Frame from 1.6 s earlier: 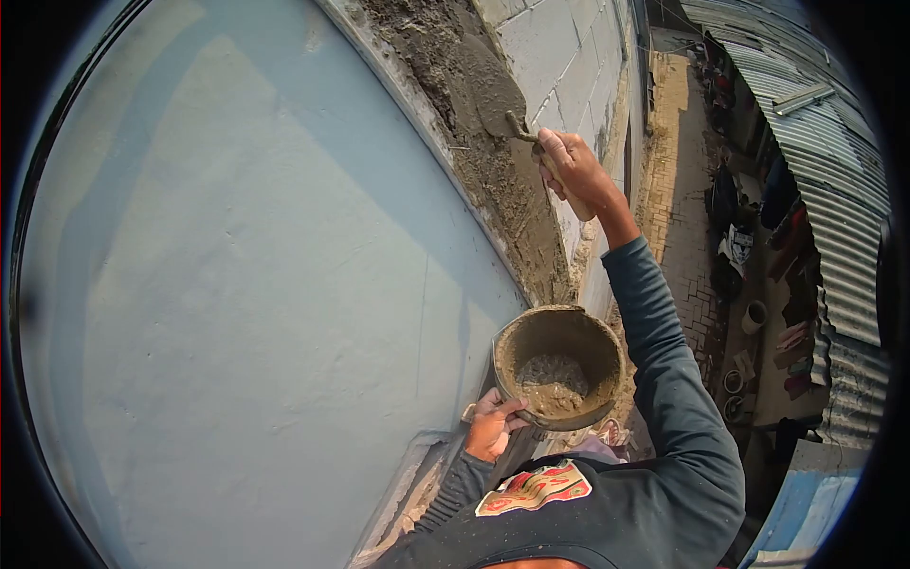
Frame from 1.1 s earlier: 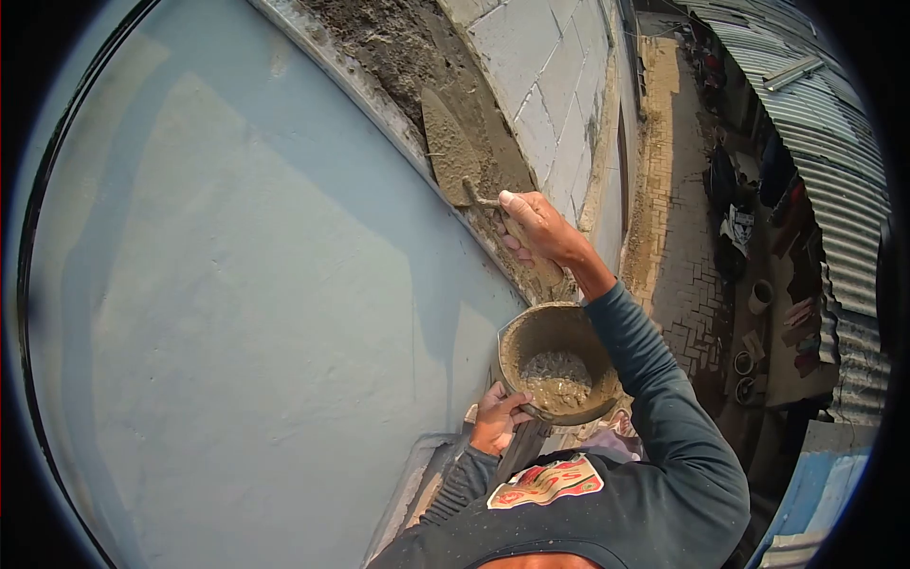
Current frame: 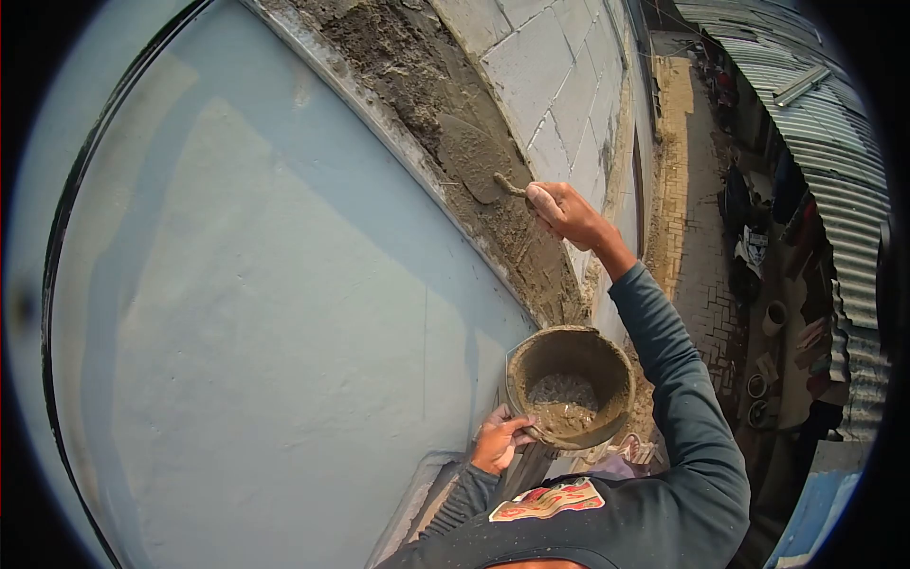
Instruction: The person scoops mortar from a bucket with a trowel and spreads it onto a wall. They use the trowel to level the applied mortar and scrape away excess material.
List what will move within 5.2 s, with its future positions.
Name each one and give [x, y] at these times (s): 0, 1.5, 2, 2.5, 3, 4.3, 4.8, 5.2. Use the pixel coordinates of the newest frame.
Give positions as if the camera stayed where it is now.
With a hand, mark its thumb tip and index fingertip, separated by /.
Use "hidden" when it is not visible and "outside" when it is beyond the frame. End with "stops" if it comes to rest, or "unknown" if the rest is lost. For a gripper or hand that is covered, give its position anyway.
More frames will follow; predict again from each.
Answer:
wooden-handled trowel: [503, 182] [461, 96] [503, 180] [495, 101] [567, 270] [461, 300] [674, 177] [564, 165]
mortar bucket: [570, 387] [566, 384] [566, 384] [572, 385] [572, 382] [597, 374] [566, 391] [575, 390]
right hand: [531, 185]/[544, 210] [489, 94]/[509, 109] [529, 171]/[557, 191] [521, 100]/[538, 115] [585, 268]/[595, 288] [495, 314]/[461, 320] [607, 193]/[609, 163] [556, 211]/[549, 203]

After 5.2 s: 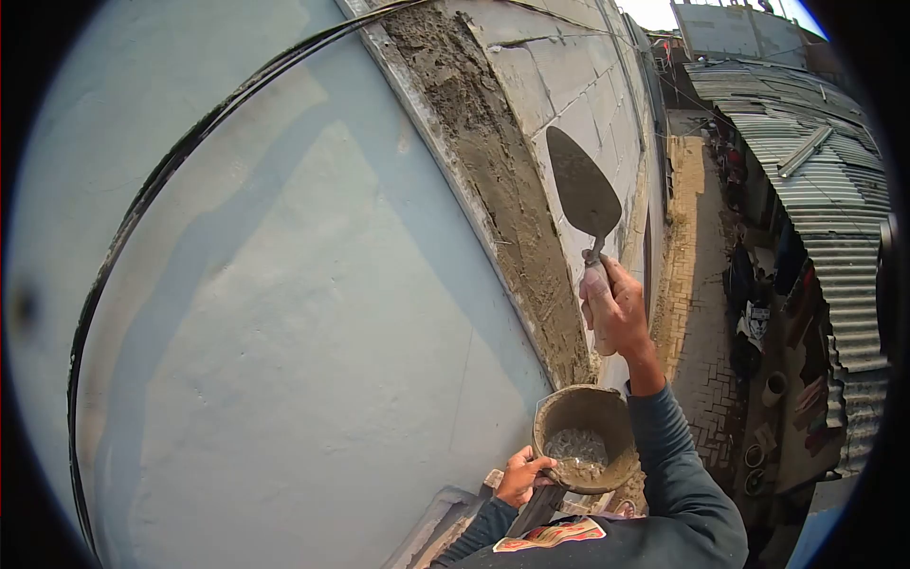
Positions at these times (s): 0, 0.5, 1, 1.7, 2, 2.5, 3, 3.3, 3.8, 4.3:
wooden-handled trowel: [599, 235] [608, 256] [492, 132] [500, 180] [638, 368] [638, 426] [606, 434] [618, 399] [728, 138] [559, 188]
mortar bucket: [586, 438] [598, 434] [594, 438] [598, 423] [591, 419] [614, 425] [597, 404] [587, 411] [582, 427] [585, 439]
left hand: [552, 457]/[547, 451] [560, 454]/[557, 447] [557, 458]/[551, 455] [559, 445]/[553, 441] [561, 444]/[555, 439] [592, 454]/[586, 444] [573, 436]/[565, 433] [562, 436]/[556, 432] [562, 451]/[557, 445] [550, 468]/[545, 458]
right hand: [590, 270]/[584, 265] [618, 291]/[607, 291] [527, 127]/[524, 153] [538, 185]/[532, 206] [660, 396]/[663, 381] [662, 426]/[671, 426] [623, 441]/[622, 454] [648, 413]/[632, 418] [663, 124]/[670, 121] [548, 234]/[553, 217]

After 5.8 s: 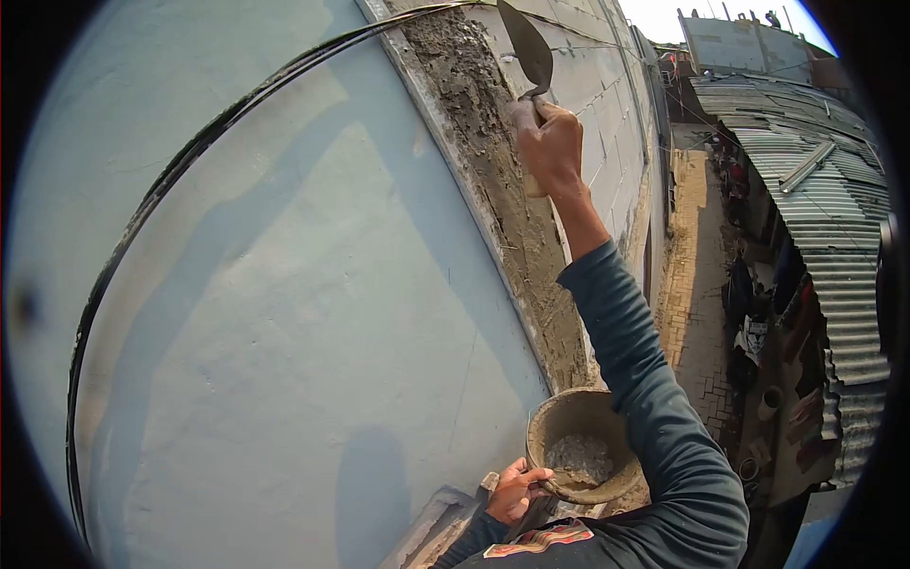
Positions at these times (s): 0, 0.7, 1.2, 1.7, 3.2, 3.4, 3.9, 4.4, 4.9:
wooden-handled trowel: [542, 83] [513, 102] [542, 207] [618, 411] [733, 216] [616, 258] [542, 251] [508, 162] [498, 160]
mortar bucket: [583, 445] [589, 441] [594, 429] [596, 425] [581, 428] [578, 433] [572, 441] [588, 433] [579, 438]
left hand: [547, 468]/[542, 461] [551, 462]/[550, 454] [555, 449]/[550, 444] [570, 447]/[564, 445] [549, 455]/[543, 448] [542, 459]/[536, 453] [543, 463]/[540, 456] [555, 454]/[551, 448] [553, 458]/[546, 453]
right hand: [516, 102]/[520, 119] [561, 104]/[537, 109] [589, 216]/[565, 240] [635, 437]/[635, 434] [675, 217]/[681, 206] [609, 303]/[617, 273] [569, 265]/[557, 264] [544, 171]/[523, 190] [531, 170]/[510, 179]

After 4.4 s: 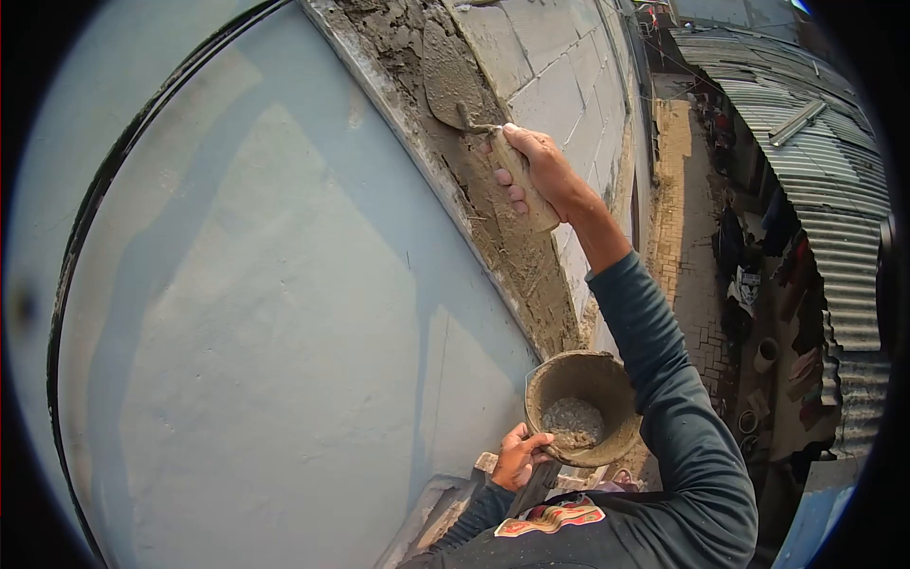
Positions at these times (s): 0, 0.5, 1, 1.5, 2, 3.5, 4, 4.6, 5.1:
wooden-handled trowel: [466, 121] [452, 120] [525, 231] [505, 254] [602, 350] [709, 218] [483, 97] [434, 38] [423, 70]
mortar bucket: [582, 408] [572, 415] [577, 417] [574, 421] [574, 404] [583, 401] [565, 416] stops
left hand: [548, 433]/[544, 425] [546, 437]/[539, 431] [545, 441]/[540, 435] [547, 439]/[541, 432] [543, 429]/[537, 423] [551, 429]/[543, 428] [531, 441]/[518, 442] [532, 447]/[527, 441] [533, 446]/[526, 442]
right hand: [511, 127]/[488, 152] [494, 128]/[469, 141] [557, 237]/[538, 256] [534, 265]/[512, 281] [627, 372]/[631, 375] [679, 256]/[660, 227] [477, 136]/[483, 104] [472, 41]/[471, 79] [473, 51]/[467, 92]

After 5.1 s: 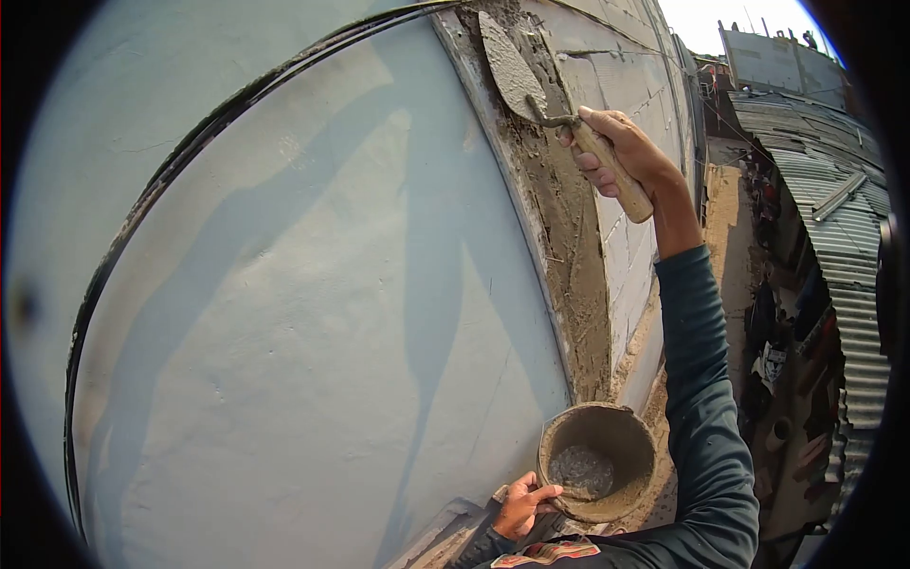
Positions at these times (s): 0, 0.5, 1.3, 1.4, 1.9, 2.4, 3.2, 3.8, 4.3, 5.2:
wooden-handled trowel: [537, 114] [561, 99] [575, 101] [572, 113] [629, 261] [590, 285] [623, 377] [674, 464] [600, 409] [663, 473]
mortar bucket: [596, 461] [612, 458] [610, 462] [608, 464] [611, 460] [604, 467] [610, 465] [638, 470] [656, 494] [646, 467]
left hand: [557, 484]/[551, 480] [569, 477]/[564, 473] [567, 484]/[565, 477] [566, 483]/[564, 476] [572, 481]/[569, 474] [568, 485]/[564, 481] [576, 480]/[571, 476] [609, 480]/[604, 477] [619, 506]/[617, 503] [626, 482]/[618, 479]
right hand: [585, 107]/[572, 143] [599, 97]/[595, 129] [606, 101]/[599, 130] [606, 110]/[599, 138] [658, 267]/[640, 291] [610, 290]/[603, 314] [641, 399]/[626, 410] [674, 485]/[680, 482] [608, 413]/[603, 413] [664, 490]/[667, 488]

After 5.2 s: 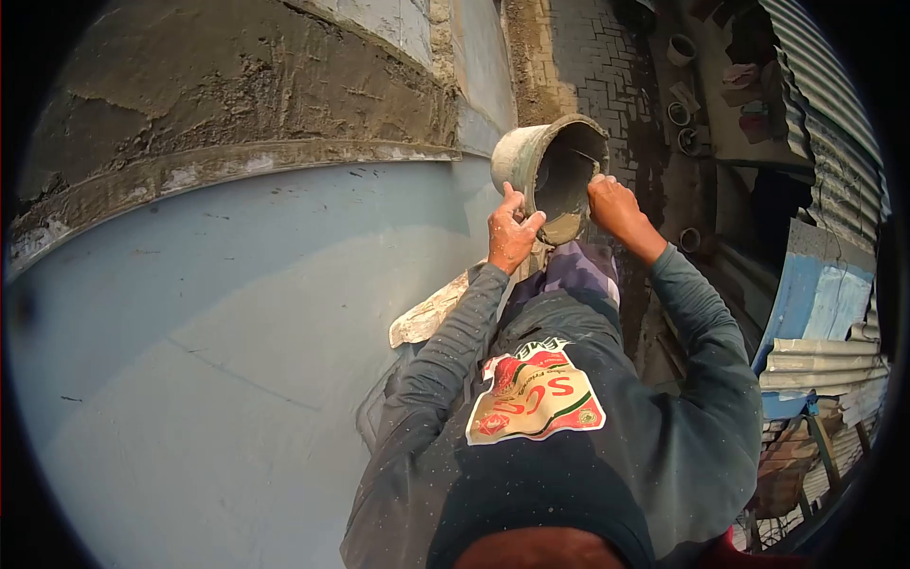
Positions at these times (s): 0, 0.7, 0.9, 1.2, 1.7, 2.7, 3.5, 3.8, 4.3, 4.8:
wooden-handled trowel: [583, 168] [551, 202] [563, 192] [573, 148] [499, 99] [400, 69] [511, 83] [479, 88] [468, 97] [441, 80]
mortar bucket: [555, 178] [538, 169] [530, 180] [553, 208] [556, 223] [550, 218] [555, 219] [550, 222] [554, 207] [548, 212]
left hand: [539, 211]/[525, 211] [507, 203]/[501, 197] [510, 204]/[504, 202] [533, 225]/[527, 224] [532, 236]/[522, 231] [534, 230]/[522, 231] [536, 234]/[528, 228] [534, 235]/[525, 231] [536, 231]/[528, 221] [534, 228]/[527, 221]
right hand: [599, 193]/[600, 188] [582, 223]/[574, 227] [593, 216]/[580, 216] [583, 193]/[571, 181] [494, 124]/[511, 124] [430, 36]/[427, 36] [544, 90]/[535, 77] [506, 81]/[506, 76] [491, 85]/[491, 83] [464, 67]/[462, 66]

